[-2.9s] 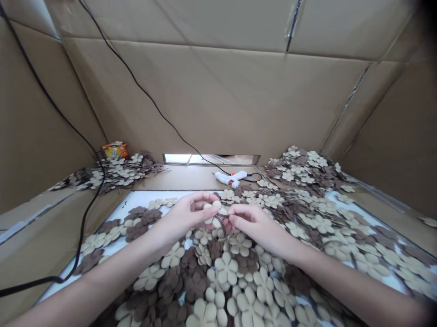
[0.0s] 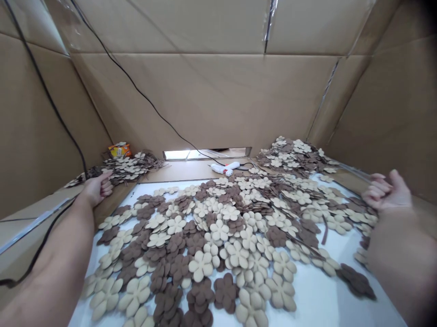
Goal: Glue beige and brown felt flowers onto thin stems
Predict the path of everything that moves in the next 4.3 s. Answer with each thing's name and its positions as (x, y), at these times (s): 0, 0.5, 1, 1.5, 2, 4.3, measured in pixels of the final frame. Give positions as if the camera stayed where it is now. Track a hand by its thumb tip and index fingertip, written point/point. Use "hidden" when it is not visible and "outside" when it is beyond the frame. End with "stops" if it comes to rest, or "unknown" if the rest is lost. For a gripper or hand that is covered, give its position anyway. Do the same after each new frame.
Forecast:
left hand: (116, 173)/(121, 174) (122, 178)/(112, 183) (123, 181)/(114, 183) (125, 180)/(118, 184) (121, 187)/(120, 183) (163, 143)/(158, 151)
right hand: (385, 173)/(384, 182) (368, 168)/(360, 178) (350, 167)/(348, 178) (344, 165)/(337, 178) (349, 166)/(333, 179) (246, 153)/(243, 153)

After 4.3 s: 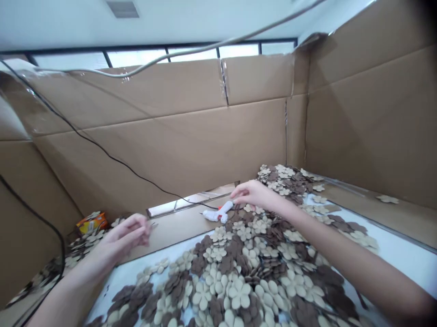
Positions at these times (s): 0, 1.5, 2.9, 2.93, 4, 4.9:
thin brown stem: hidden (171, 218) (188, 220) stops
left hand: (143, 220)/(138, 229) (179, 220)/(180, 229) (189, 223)/(186, 232) (188, 223)/(186, 232) (187, 238)/(189, 225) (184, 241)/(188, 227)
right hand: (237, 197)/(235, 196) (169, 217)/(180, 218) (190, 215)/(199, 223) (189, 215)/(198, 223) (194, 212)/(198, 215) (194, 213)/(200, 214)

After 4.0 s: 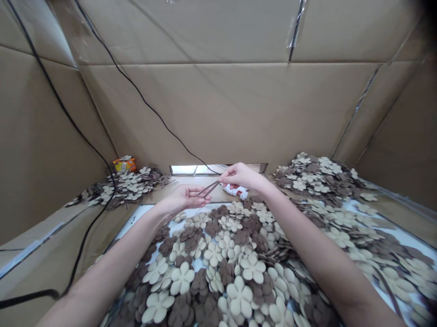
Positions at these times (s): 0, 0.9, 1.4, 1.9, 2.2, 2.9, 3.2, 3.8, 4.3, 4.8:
thin brown stem: (210, 188) (210, 188) (210, 188) (212, 189) (208, 192) (206, 188) (208, 188) (208, 189) (211, 201) (234, 213)
left hand: (207, 203)/(210, 192) (203, 205)/(208, 194) (202, 204)/(204, 193) (195, 203)/(200, 193) (208, 185)/(211, 191) (211, 187)/(208, 195) (210, 186)/(212, 194) (210, 186)/(209, 194) (213, 200)/(210, 205) (235, 219)/(230, 224)
right hand: (218, 181)/(221, 185) (217, 182)/(222, 185) (217, 183)/(222, 187) (217, 183)/(223, 188) (211, 189)/(215, 193) (207, 184)/(215, 192) (208, 185)/(214, 190) (210, 186)/(213, 190) (247, 185)/(237, 179) (246, 189)/(236, 186)

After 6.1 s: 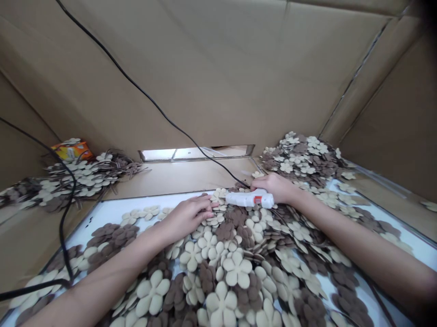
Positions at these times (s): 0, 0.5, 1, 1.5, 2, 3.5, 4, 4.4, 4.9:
white hot glue gun: (249, 199) (249, 198) (249, 199) (243, 185) (247, 166) (220, 173) stops
beige felt flower: (219, 195) (219, 195) (219, 195) (219, 195) (219, 195) (219, 195) (217, 194) (208, 185) (205, 187)
left hand: (214, 214)/(209, 220) (214, 214)/(210, 220) (214, 214)/(210, 220) (214, 214)/(210, 221) (214, 215)/(212, 221) (213, 215)/(209, 221) (210, 208)/(207, 216) (207, 197)/(207, 206) (200, 197)/(201, 207)
right hand: (256, 196)/(254, 195) (256, 195)/(254, 195) (257, 196)/(254, 195) (253, 191)/(253, 191) (255, 172)/(255, 170) (221, 195)/(222, 196) (223, 193)/(227, 195) (215, 187)/(222, 191) (214, 192)/(223, 199)

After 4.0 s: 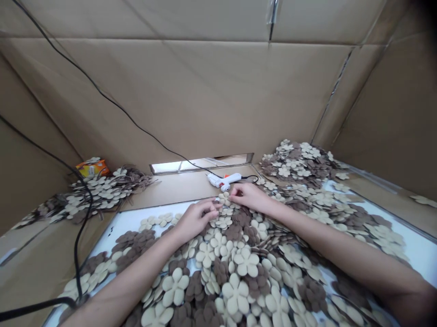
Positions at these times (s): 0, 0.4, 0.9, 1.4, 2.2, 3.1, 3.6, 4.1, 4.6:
beige felt flower: (224, 199) (216, 190) (215, 191) (215, 191) (216, 192) stops
left hand: (218, 211)/(216, 218) (216, 200)/(216, 208) (211, 200)/(213, 209) (213, 201)/(214, 206) (211, 200)/(212, 206) (213, 201)/(213, 207) (215, 203)/(214, 209) (214, 202)/(213, 209) (211, 200)/(212, 210)
right hand: (229, 197)/(232, 199) (223, 191)/(229, 195) (223, 195)/(230, 200) (224, 194)/(232, 199) (222, 196)/(229, 200) (220, 202)/(215, 190) (219, 203)/(216, 192) stops

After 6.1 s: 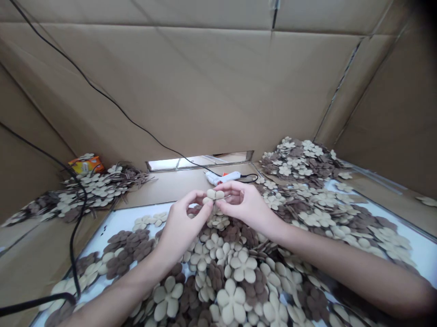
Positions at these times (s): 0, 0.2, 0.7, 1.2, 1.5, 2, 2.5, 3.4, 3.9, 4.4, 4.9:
left hand: (214, 201)/(215, 197) (214, 200)/(215, 200) (213, 201)/(215, 203) (216, 206)/(213, 207) (216, 204)/(212, 208) (216, 209)/(210, 209) (215, 200)/(214, 203) stops
right hand: (216, 206)/(212, 192) (217, 206)/(212, 193) (218, 211)/(212, 197) (218, 212)/(212, 198) (219, 208)/(211, 193) (224, 210)/(211, 200) (216, 203)/(217, 196) (221, 205)/(218, 196) (221, 203)/(219, 196) (222, 204)/(220, 198) (225, 206)/(223, 201)

